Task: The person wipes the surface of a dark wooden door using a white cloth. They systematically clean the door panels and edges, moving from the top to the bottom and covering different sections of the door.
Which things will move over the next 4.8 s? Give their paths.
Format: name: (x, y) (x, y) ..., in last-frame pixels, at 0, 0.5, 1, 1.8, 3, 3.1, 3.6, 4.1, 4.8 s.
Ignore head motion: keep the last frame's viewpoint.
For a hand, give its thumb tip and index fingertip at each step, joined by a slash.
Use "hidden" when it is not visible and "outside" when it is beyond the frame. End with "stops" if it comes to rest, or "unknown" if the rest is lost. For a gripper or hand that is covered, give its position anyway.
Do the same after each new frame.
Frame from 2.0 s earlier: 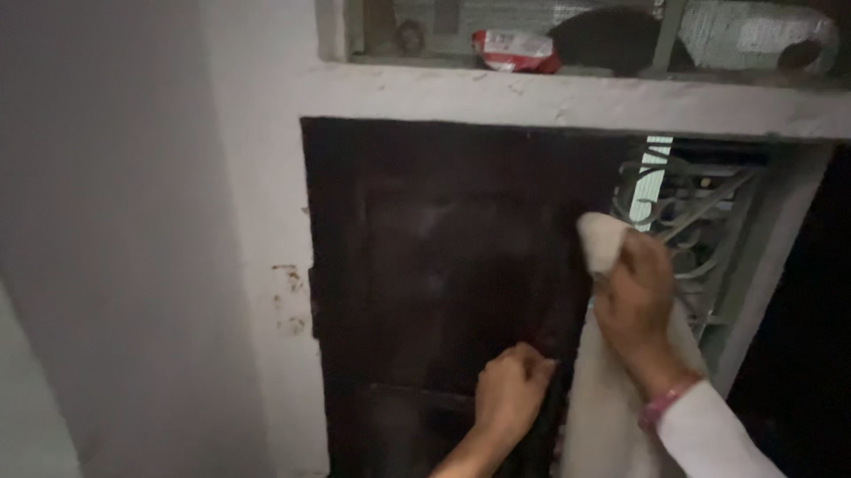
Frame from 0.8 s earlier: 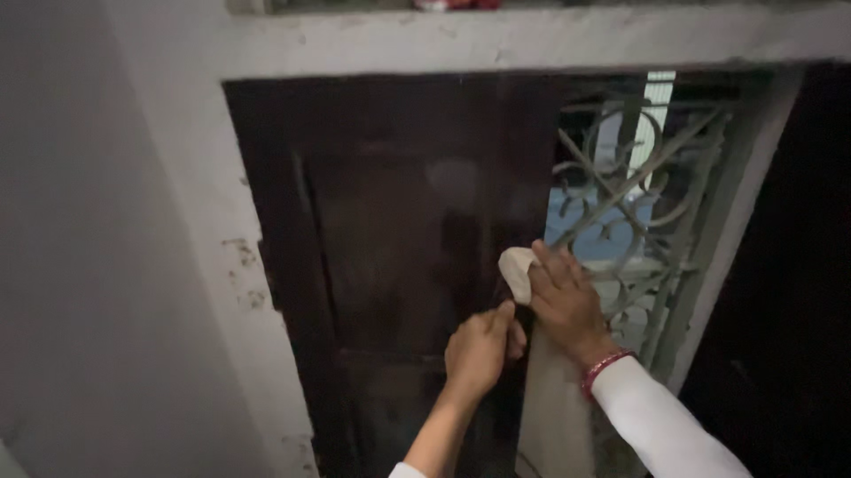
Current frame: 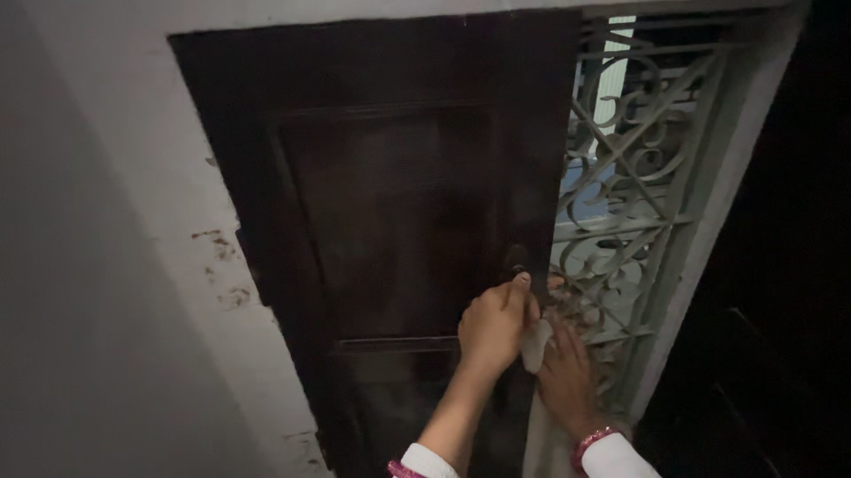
white cloth: (540, 405) (548, 416) (533, 446) (504, 475) (484, 460) (478, 472) (453, 473) outside (413, 409)
left hand: (523, 275)/(534, 315) (533, 282)/(541, 321) (524, 277)/(535, 319) (530, 283)/(541, 323) (500, 402)/(497, 365) (501, 409)/(500, 399) (431, 380)/(443, 392) (333, 408)/(352, 397) (464, 381)/(451, 356)
right hand: (538, 366)/(529, 338) (547, 344)/(544, 318) (530, 400)/(530, 373) (505, 380)/(506, 356) (483, 375)/(479, 368) (476, 377)/(477, 375) (486, 374)/(488, 331) (442, 420)/(432, 380) (513, 270)/(550, 235)

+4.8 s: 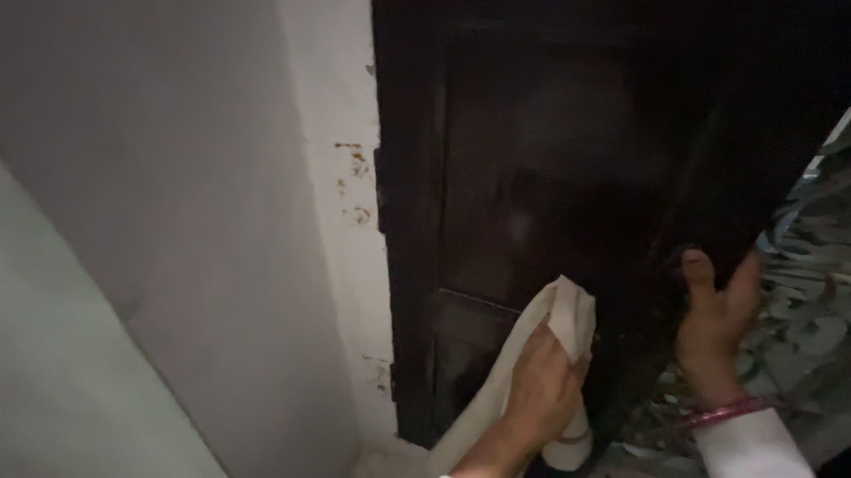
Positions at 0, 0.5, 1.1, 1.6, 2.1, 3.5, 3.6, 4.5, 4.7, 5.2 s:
white cloth: (519, 365) (535, 357) (541, 326) (549, 322) (522, 337) (491, 363) (505, 358) (606, 410) (600, 421) (570, 419)
dark wooden door panel: (539, 252) (540, 244) (541, 230) (556, 242) (553, 244) (548, 240) (548, 240) (547, 242) (551, 243) (566, 237)
left hand: (582, 355)/(572, 326) (611, 314)/(605, 292) (624, 260)/(606, 260) (556, 241)/(511, 220) (525, 249)/(496, 227) (475, 288)/(444, 269) (488, 291)/(452, 274) (632, 377)/(616, 361) (618, 391)/(607, 370) (559, 394)/(549, 361)
right hand: (683, 252)/(741, 223) (635, 232)/(629, 217) (659, 240)/(655, 230) (671, 247)/(667, 237) (675, 239)/(669, 231) (659, 238)/(651, 231) (656, 236)/(648, 229) (640, 236)/(632, 228) (644, 237)/(634, 230) (661, 234)/(651, 227)

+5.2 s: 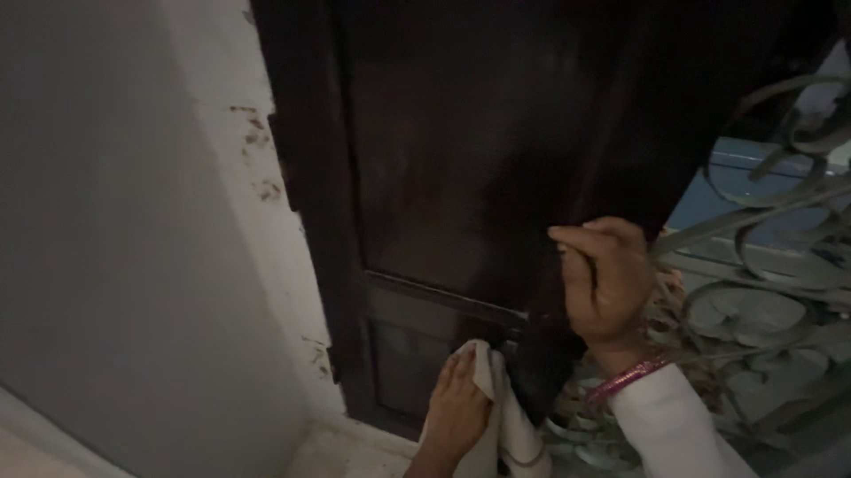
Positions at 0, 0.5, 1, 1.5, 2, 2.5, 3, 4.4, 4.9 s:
white cloth: (495, 422) (472, 382) (408, 369) (402, 382) (387, 405) (350, 383) (444, 399) (492, 403) (489, 394)
dark wooden door panel: (459, 236) (456, 234) (453, 232) (444, 240) (447, 245) (447, 250) (447, 250) (457, 249) hidden
left hand: (488, 395)/(483, 359) (483, 347)/(465, 318) (395, 309)/(364, 280) (374, 309)/(364, 312) (365, 320)/(355, 326) (407, 323)/(386, 312) (521, 389)/(498, 352) (521, 411)/(514, 399) (542, 400)/(538, 390)
right hand: (569, 240)/(557, 232) (572, 246)/(563, 235) (584, 252)/(573, 241) (592, 253)/(583, 248) (582, 247)/(568, 241) (548, 328)/(610, 294) (539, 335)/(638, 284) (604, 309)/(611, 286) unknown

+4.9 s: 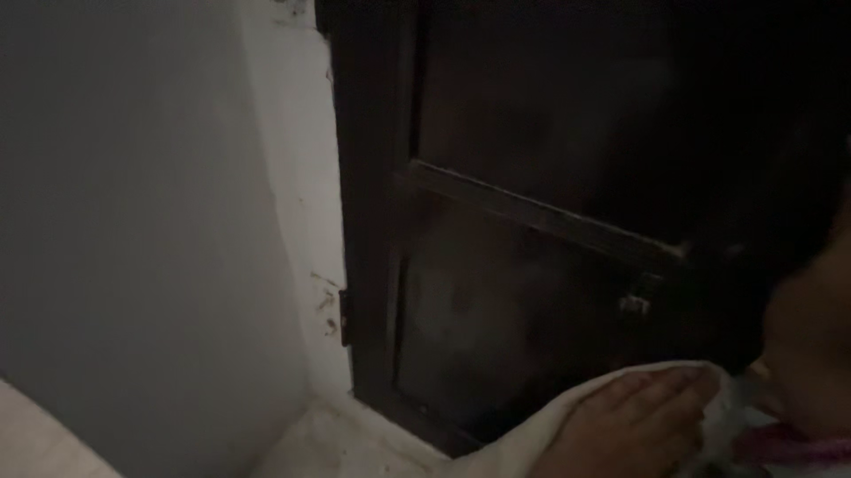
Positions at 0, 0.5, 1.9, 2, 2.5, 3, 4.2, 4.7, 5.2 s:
white cloth: (572, 425) (646, 363) (691, 367) (692, 386) (700, 412) (680, 405) (720, 365) (719, 330) (735, 246)
left hand: (673, 447)/(661, 432) (833, 335)/(818, 326) outside outside outside outside outside outside outside

